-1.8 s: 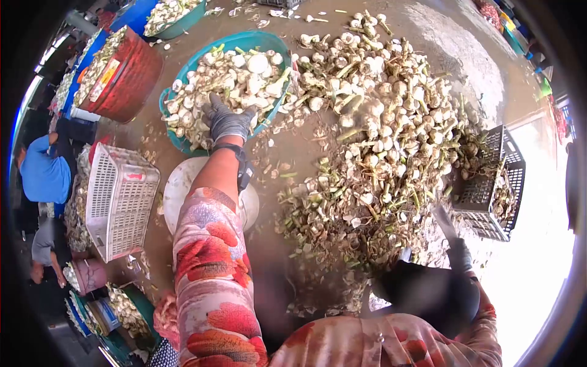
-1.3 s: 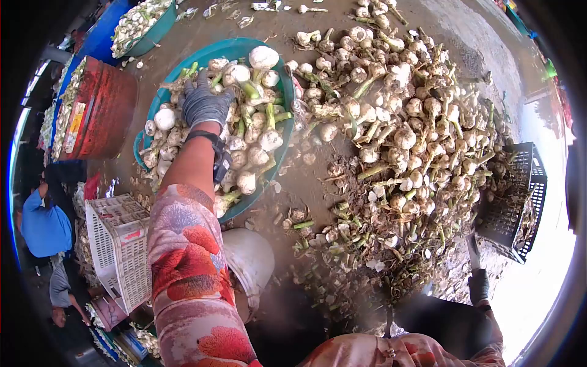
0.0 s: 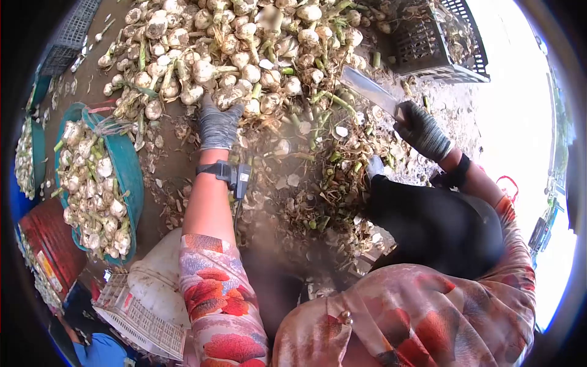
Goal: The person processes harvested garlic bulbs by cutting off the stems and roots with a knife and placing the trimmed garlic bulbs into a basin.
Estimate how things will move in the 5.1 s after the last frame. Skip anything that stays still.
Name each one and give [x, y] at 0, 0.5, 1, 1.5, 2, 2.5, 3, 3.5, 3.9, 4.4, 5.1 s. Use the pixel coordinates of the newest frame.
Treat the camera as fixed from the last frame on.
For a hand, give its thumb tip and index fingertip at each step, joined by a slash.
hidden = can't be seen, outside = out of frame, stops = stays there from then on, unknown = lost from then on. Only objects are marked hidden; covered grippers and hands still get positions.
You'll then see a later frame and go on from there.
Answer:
cleaver knife with wooden handle: [371, 91] [294, 202] [323, 144] [341, 92] [335, 120] [356, 101] [311, 144] [362, 73] [342, 123] [336, 162] [354, 117]
garlic bulb with stem: [227, 96] [268, 157] [313, 161] [356, 153] [275, 184] hidden hidden hidden hidden hidden hidden
garlic bulb with stem: hidden hidden hidden hidden hidden [250, 102] [286, 118] [338, 144] [345, 147] [322, 142] [332, 151]
left hand: [239, 103]/[211, 87] [288, 179]/[277, 156] [341, 193]/[314, 157] [371, 181]/[346, 137] [274, 181]/[262, 165] [251, 121]/[251, 99] [296, 147]/[292, 138] [353, 153]/[334, 126] [365, 142]/[343, 116] [337, 160]/[335, 144] [362, 161]/[346, 137]
right hand: [398, 126]/[397, 111] [351, 181]/[341, 166] [356, 138]/[355, 127] [358, 167]/[340, 136] [367, 133]/[370, 126] [378, 128]/[378, 122] [358, 151]/[356, 138] [360, 119]/[359, 136] [374, 146]/[372, 125] [377, 160]/[373, 148] [386, 133]/[386, 120]

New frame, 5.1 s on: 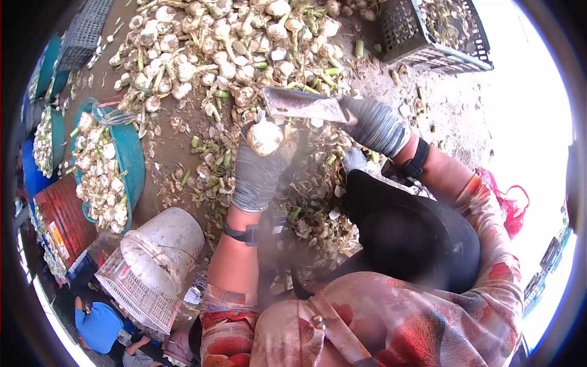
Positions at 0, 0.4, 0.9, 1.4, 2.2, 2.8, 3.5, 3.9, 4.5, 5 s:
cleaver knife with wooden handle: [306, 106] [361, 103] hidden [230, 91] [224, 95] [325, 6] [433, 125] [354, 78] [320, 82] [320, 72]
garlic bulb with stem: [264, 138] [148, 172] hidden hidden hidden hidden hidden hidden hidden hidden
left hand: [297, 148]/[281, 124] [162, 169]/[172, 158] [137, 243]/[194, 154] [51, 309]/[45, 296] [139, 239]/[141, 238] [103, 222]/[109, 219] [45, 241]/[55, 237] [181, 139]/[180, 132] [235, 87]/[228, 80] [243, 110]/[234, 87]
right hand: [342, 120]/[344, 107] [399, 129]/[402, 110] outside/[231, 364] [259, 152]/[260, 120] [260, 101]/[253, 93] [409, 84]/[435, 69] [464, 163]/[469, 151] [380, 106]/[388, 89] [343, 106]/[349, 95] [337, 100]/[345, 90]

